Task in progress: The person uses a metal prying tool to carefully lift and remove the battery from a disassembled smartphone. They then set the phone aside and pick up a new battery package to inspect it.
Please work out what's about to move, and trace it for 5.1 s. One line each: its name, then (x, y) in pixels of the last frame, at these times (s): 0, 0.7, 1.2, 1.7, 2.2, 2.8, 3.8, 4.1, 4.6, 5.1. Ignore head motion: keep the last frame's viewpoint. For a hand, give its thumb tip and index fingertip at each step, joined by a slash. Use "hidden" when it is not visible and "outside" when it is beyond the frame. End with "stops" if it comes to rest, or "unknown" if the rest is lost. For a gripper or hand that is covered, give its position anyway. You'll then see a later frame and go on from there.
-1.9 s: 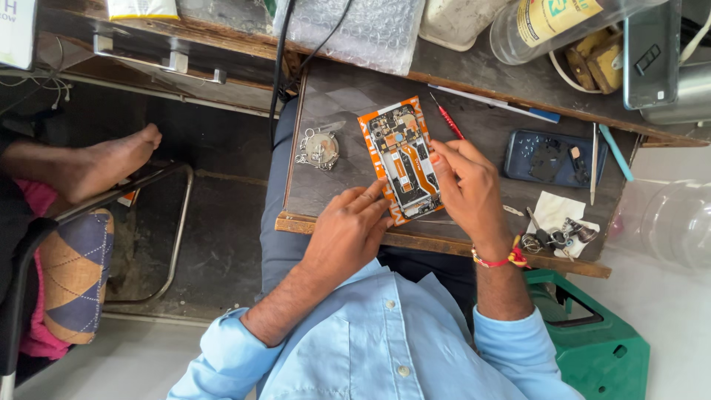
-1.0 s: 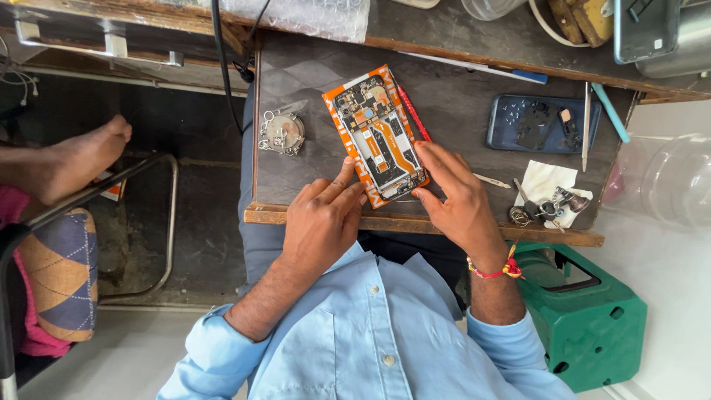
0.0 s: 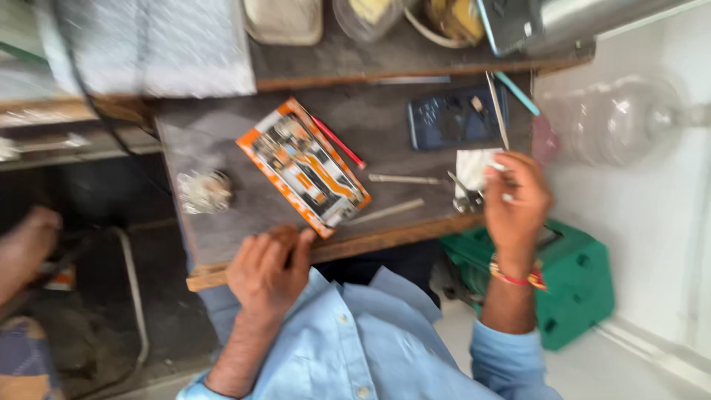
disassembled smartphone: (308, 168) (308, 168) (308, 168) (308, 168) (308, 168) (308, 168) (301, 177) (298, 178) (296, 182) (278, 210)
white cleaning brush: hidden hidden hidden hidden hidden (367, 200) (351, 204) (346, 184) (353, 162) (316, 260)
left hand: (310, 230)/(296, 237) (295, 241)/(288, 250) outside unknown
right hand: (491, 169)/(500, 157) (367, 163)/(364, 150) (420, 166)/(424, 154) (413, 178)/(415, 168) (417, 215)/(420, 207) (399, 236)/(383, 203) (386, 229)/(368, 206) (379, 217)/(356, 193) (383, 194)/(367, 167) (349, 276)/(346, 255)

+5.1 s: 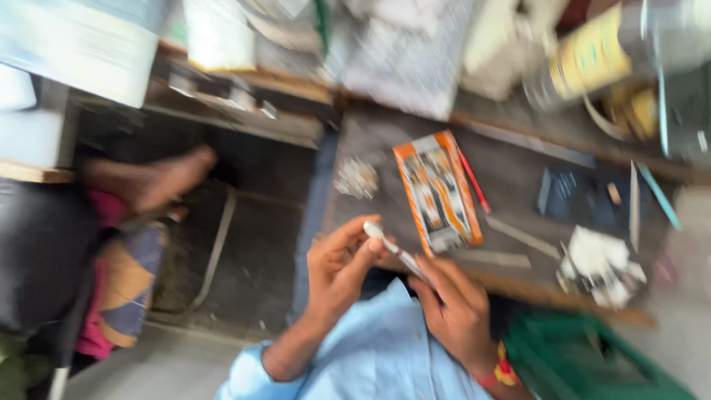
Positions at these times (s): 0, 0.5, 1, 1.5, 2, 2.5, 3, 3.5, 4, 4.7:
white cleaning brush: (399, 252) outside outside hidden hidden hidden hidden hidden hidden hidden
white and green battery package: hidden hidden hidden outside outside outside (378, 202) (370, 200) (319, 233) (315, 235)
left hand: (371, 236)/(374, 211) outside outside outside unknown
right hand: (415, 280)/(424, 259) (452, 223)/(455, 214) (452, 218)/(455, 208) (443, 189)/(445, 176) (453, 227)/(442, 220) (443, 215)/(443, 202) (542, 241)/(441, 186) (404, 243)/(405, 196) (355, 262)/(368, 255) (347, 274)/(352, 284)

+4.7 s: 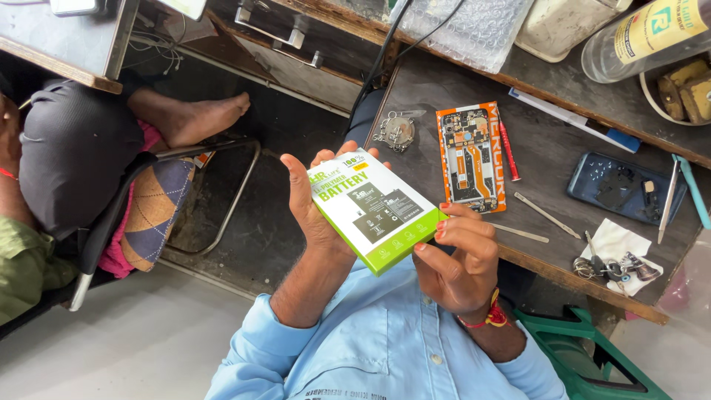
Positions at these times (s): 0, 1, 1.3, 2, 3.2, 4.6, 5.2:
white and green battery package: (373, 210) (359, 207) (362, 213) (338, 217) (403, 246) (403, 256) (403, 258)
left hand: (280, 160)/(331, 161) (251, 169)/(312, 133) (274, 164)/(337, 146) (244, 148)/(326, 141) (412, 296)/(396, 201) (436, 283)/(424, 206) (432, 290)/(432, 201)
right hand: (410, 242)/(418, 248) (409, 241)/(432, 241) (407, 255)/(439, 228) (393, 266)/(412, 247) (461, 271)/(461, 249) (449, 283)/(441, 243) (453, 270)/(446, 250)

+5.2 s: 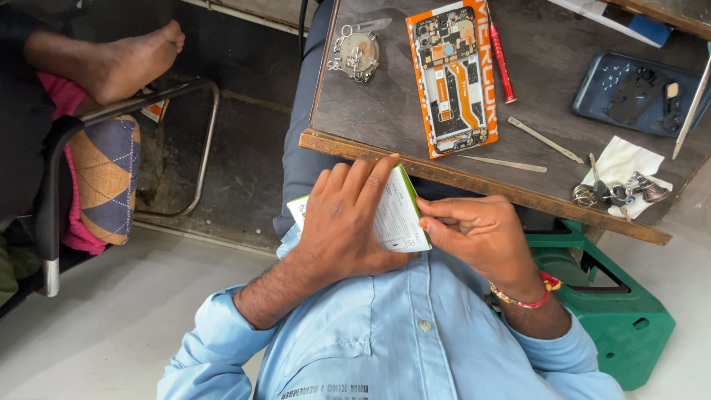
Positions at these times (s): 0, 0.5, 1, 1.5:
white and green battery package: (378, 211) (331, 195) (375, 226) (377, 225)
flat thin metal prying tool: (502, 163) (502, 163) (475, 165) (494, 174)
left hand: (402, 252)/(392, 152) (358, 193)/(323, 137) (383, 208)/(375, 154) (389, 216)/(384, 163)
right hand: (426, 227)/(417, 205) (513, 172)/(517, 161) (490, 174)/(502, 171) (512, 184)/(522, 184)

